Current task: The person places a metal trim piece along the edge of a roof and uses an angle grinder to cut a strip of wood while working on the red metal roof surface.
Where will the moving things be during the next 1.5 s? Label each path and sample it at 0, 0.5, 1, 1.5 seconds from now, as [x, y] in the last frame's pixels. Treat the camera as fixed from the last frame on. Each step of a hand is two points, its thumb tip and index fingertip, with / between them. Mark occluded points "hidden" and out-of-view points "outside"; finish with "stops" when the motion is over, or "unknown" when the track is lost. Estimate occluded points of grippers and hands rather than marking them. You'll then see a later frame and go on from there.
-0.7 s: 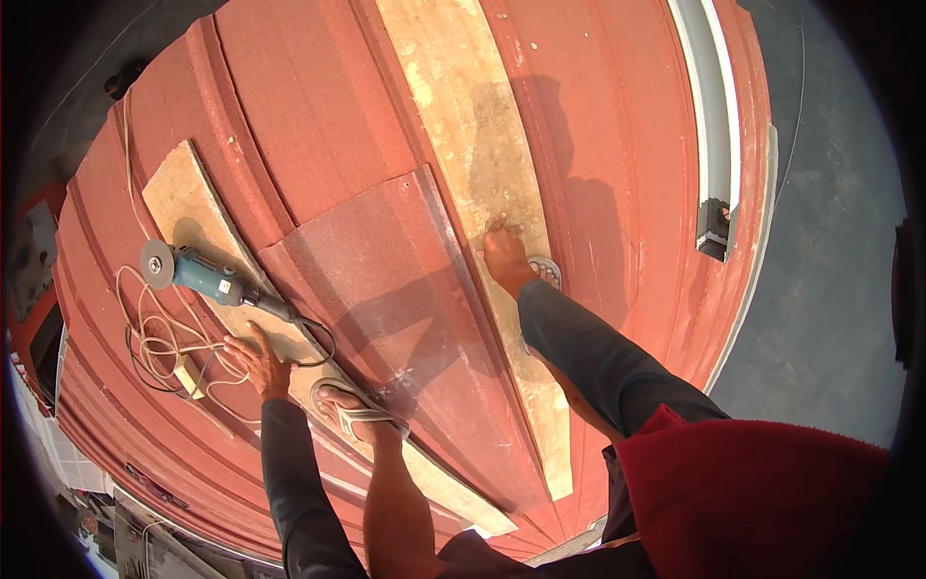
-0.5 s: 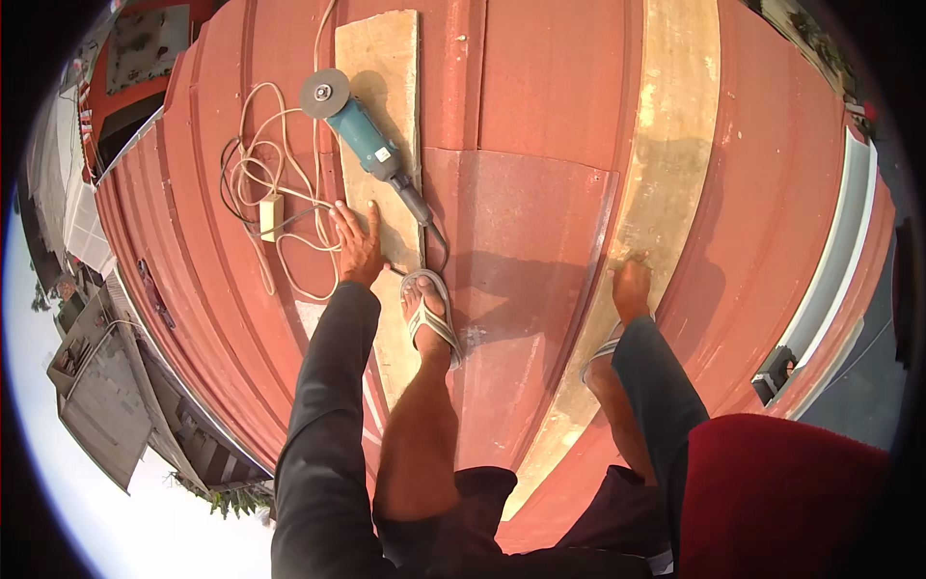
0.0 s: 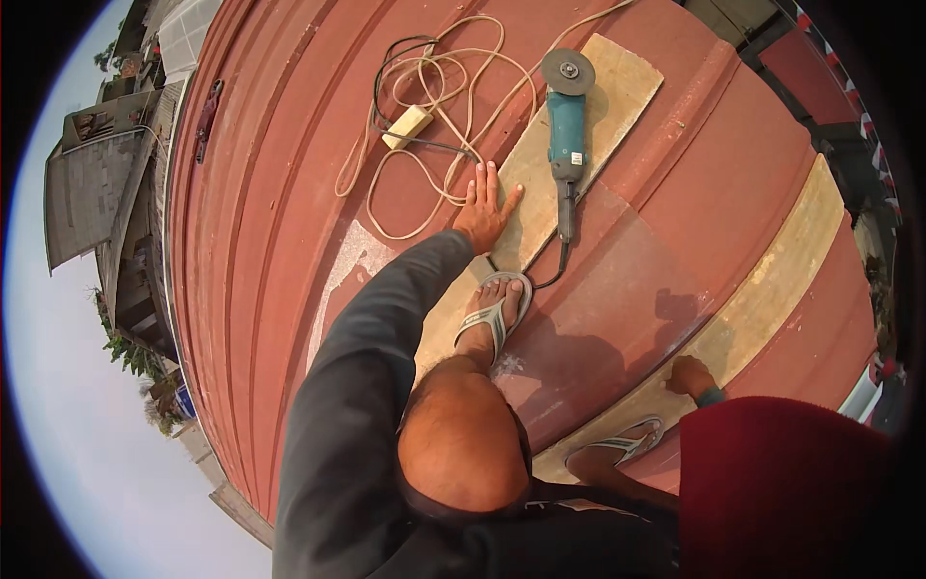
teal angle grinder: [567, 135] [590, 139] [671, 140] [869, 415]
left hand: [479, 240]/[510, 184] [445, 333]/[403, 297] [431, 338]/[403, 310] [453, 268]/[462, 194]
right hand: [654, 371]/[667, 365] [561, 165]/[604, 154] [655, 157]/[670, 159] [833, 416]/[855, 359]

